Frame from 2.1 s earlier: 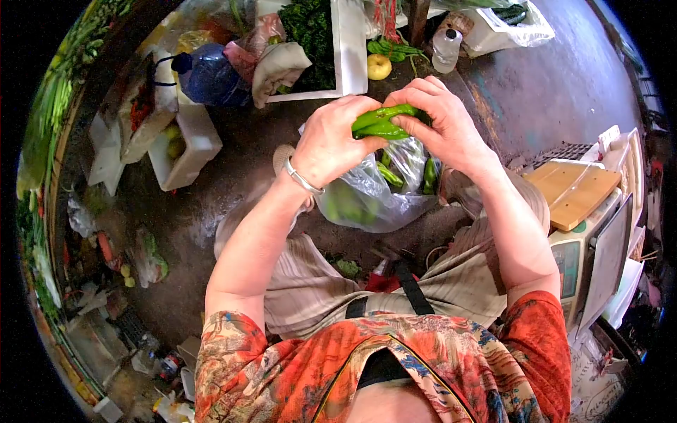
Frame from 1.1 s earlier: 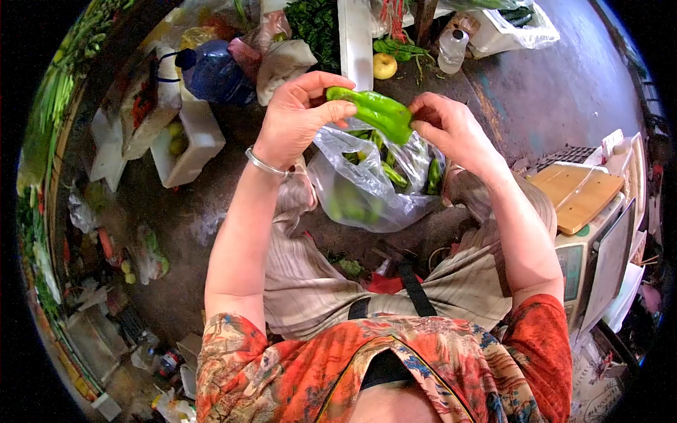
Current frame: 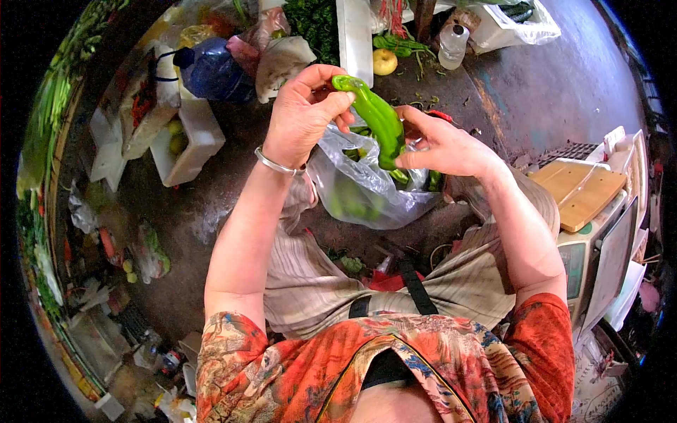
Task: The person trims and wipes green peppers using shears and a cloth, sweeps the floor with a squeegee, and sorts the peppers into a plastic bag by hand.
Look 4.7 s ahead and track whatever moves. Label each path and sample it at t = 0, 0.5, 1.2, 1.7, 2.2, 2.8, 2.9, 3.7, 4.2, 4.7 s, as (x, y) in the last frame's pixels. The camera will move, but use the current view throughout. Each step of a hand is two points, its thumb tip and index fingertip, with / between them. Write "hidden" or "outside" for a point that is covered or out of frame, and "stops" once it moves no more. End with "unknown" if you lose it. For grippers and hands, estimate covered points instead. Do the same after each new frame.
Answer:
long green pepper: (379, 116) (377, 109) (375, 105) (410, 82) (416, 89) (416, 108) (413, 119) hidden hidden hidden
left hand: (351, 96)/(351, 80) (364, 100)/(370, 83) (359, 93)/(362, 79) (356, 89)/(355, 75) (354, 97)/(353, 110) (354, 92)/(352, 107) (353, 92)/(352, 108) (355, 93)/(354, 100) (372, 93)/(370, 94) (368, 96)/(368, 99)
right hand: (402, 159)/(393, 128) (393, 153)/(396, 125) (390, 162)/(391, 124) (408, 128)/(414, 115) (410, 115)/(399, 119) (412, 120)/(405, 127) (409, 128)/(402, 134) (395, 109)/(386, 107) (388, 140)/(382, 134) (389, 157)/(382, 153)

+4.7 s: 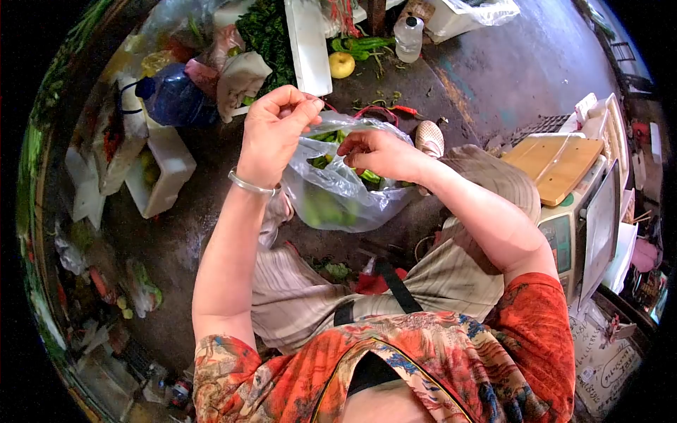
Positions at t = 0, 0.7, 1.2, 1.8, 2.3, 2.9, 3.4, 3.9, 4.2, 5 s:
clear plastic bag of green peppers: (345, 180) (345, 180) (345, 180) (341, 169) (328, 177) (328, 180) (317, 178) (312, 174) (309, 181) (321, 187)
left hand: (318, 104)/(318, 107) (324, 113)/(321, 85) (333, 152)/(339, 127) (346, 195)/(355, 179) (364, 187)/(358, 169) (365, 191)/(364, 189) (364, 185)/(358, 168) (348, 176)/(337, 170) (336, 208)/(318, 197) (305, 180)/(307, 178)
right hand: (351, 161)/(344, 157) (352, 169)/(342, 161) (368, 187)/(364, 180) (367, 181)/(362, 170) (359, 177)/(339, 161) (370, 179)/(353, 168) (360, 161)/(348, 146) (346, 139)/(333, 117) (354, 115)/(337, 106) (302, 120)/(301, 119)

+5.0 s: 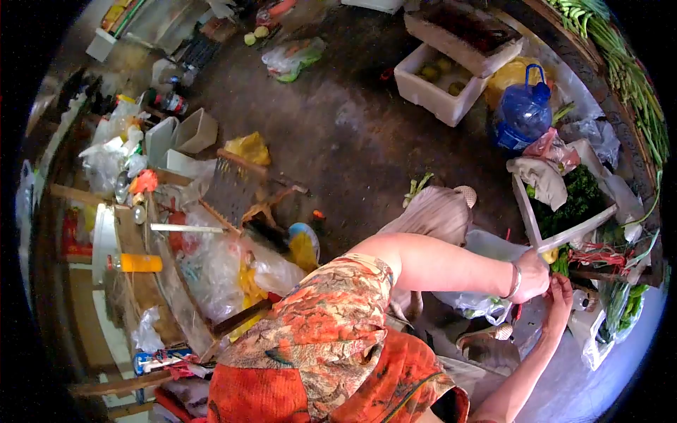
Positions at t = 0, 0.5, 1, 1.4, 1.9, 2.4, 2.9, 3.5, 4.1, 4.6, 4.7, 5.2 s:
clear plastic bag of green peppers: (487, 277) (485, 285) (486, 289) (488, 290) (488, 286) (486, 285) (495, 279) (503, 277) (510, 283) (509, 281) (510, 285) (511, 287)
white-handled squeegee: (188, 228) (188, 228) (189, 229) (189, 228) (209, 227) (255, 208) (245, 129) (245, 95) (326, 92) (287, 71) (278, 64) (302, 88)
left hand: (527, 290)/(526, 289) (364, 167)/(385, 149) (191, 230)/(189, 216) (179, 233)/(180, 222) (193, 230)/(194, 224) (201, 220)/(201, 209) (246, 161)/(243, 158) (261, 104)/(255, 107) (328, 107)/(325, 107) (296, 94)/(289, 88) (287, 89)/(278, 81) (294, 110)/(290, 107)
right hand: (557, 279)/(555, 275) (552, 280)/(550, 273) (547, 298)/(549, 289) (543, 292)/(544, 283) (537, 286)/(536, 278) (539, 276)/(537, 267) (541, 278)/(538, 272) (544, 291)/(539, 291) (539, 305)/(538, 302) (539, 303)/(538, 299) (541, 306)/(540, 302) (537, 301)/(533, 299)

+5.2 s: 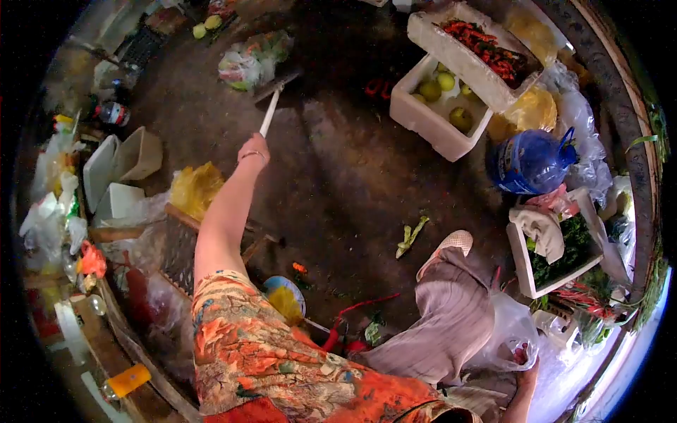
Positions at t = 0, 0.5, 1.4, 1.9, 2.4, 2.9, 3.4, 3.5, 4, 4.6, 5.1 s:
white-handled squeegee: (270, 113) (263, 129) (256, 95) (245, 108) (261, 94) (255, 89) (253, 92) (251, 92) (249, 97) (241, 111) (224, 134)
left hand: (261, 147)/(255, 142) (250, 169)/(247, 161) (247, 127)/(241, 123) (240, 145)/(232, 141) (260, 129)/(252, 126) (249, 131)/(243, 123) (243, 129)/(239, 122) (243, 130)/(239, 123) (243, 134)/(239, 127) (231, 142)/(232, 140) (211, 174)/(209, 172)
right hand: (529, 349)/(525, 346) (529, 345)/(526, 341) (522, 333)/(518, 331) (521, 330)/(517, 328) (520, 327)/(515, 324) (518, 325)/(512, 323) (516, 324)/(511, 322) (516, 324)/(511, 322) (515, 324)/(511, 322) (514, 322)/(509, 321) (515, 321)/(510, 316)

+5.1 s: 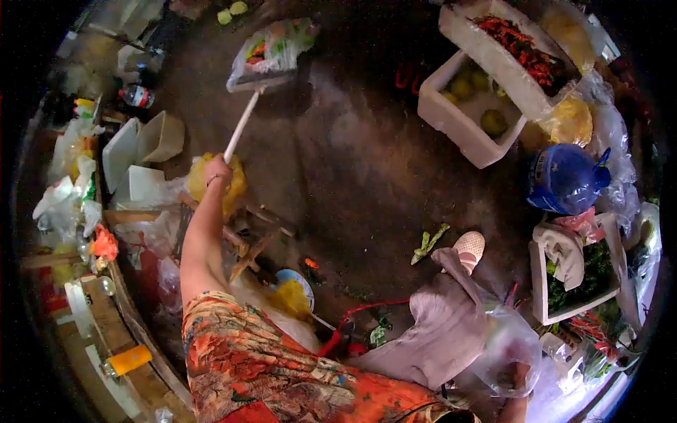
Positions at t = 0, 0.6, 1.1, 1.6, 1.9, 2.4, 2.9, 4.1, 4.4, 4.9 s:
clear plastic bag of green peppers: (506, 349) (493, 356) (494, 350) (497, 352) (501, 349) (504, 345) stops
white-handled squeegee: (241, 125) (248, 227) (215, 191) (208, 63) (231, 62) (254, 65) (269, 74) (231, 83) (248, 77) (286, 85)
small plastic bag of vegetable scraps: (271, 54) (270, 48) (270, 48) (270, 48) (270, 48) (277, 46) (278, 46) (282, 46) stops
left hand: (226, 165)/(224, 162) (230, 276)/(220, 263) (211, 247)/(211, 248) (232, 95)/(230, 100) (244, 91)/(238, 94) (267, 92)/(260, 94) (275, 94)/(279, 97) (252, 100)/(252, 104) (270, 93)/(267, 97) (300, 100)/(299, 104)
right hand: (521, 349)/(518, 341) (526, 351)/(525, 339) (526, 349)/(524, 339) (526, 351)/(520, 343) (520, 350)/(515, 344) (513, 347)/(508, 343) (512, 341)/(506, 336) (508, 340)/(506, 334) (503, 339)/(502, 335) (495, 342)/(498, 339)

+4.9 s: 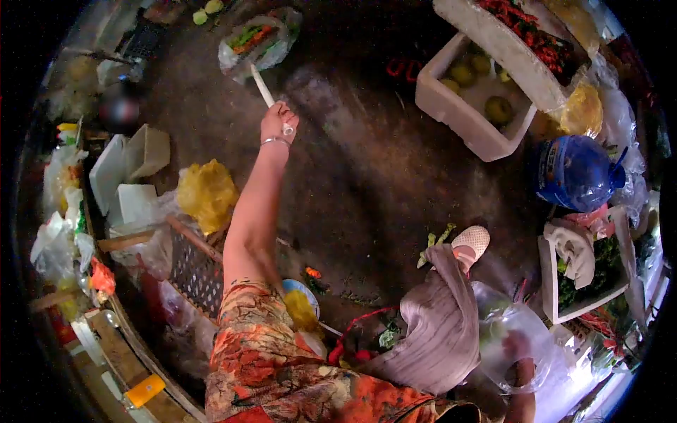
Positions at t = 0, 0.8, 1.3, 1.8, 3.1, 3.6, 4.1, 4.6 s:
white-handled squeegee: (263, 88) (244, 85) (286, 71) (300, 66) (243, 111) (259, 134) (255, 98) (293, 87)
left hand: (281, 103)/(281, 107) (271, 104)/(268, 108) (311, 99)/(306, 101) (314, 86)/(315, 90) (254, 127)/(257, 130) (278, 162)/(276, 169) (279, 123)/(273, 127) (313, 113)/(308, 117)

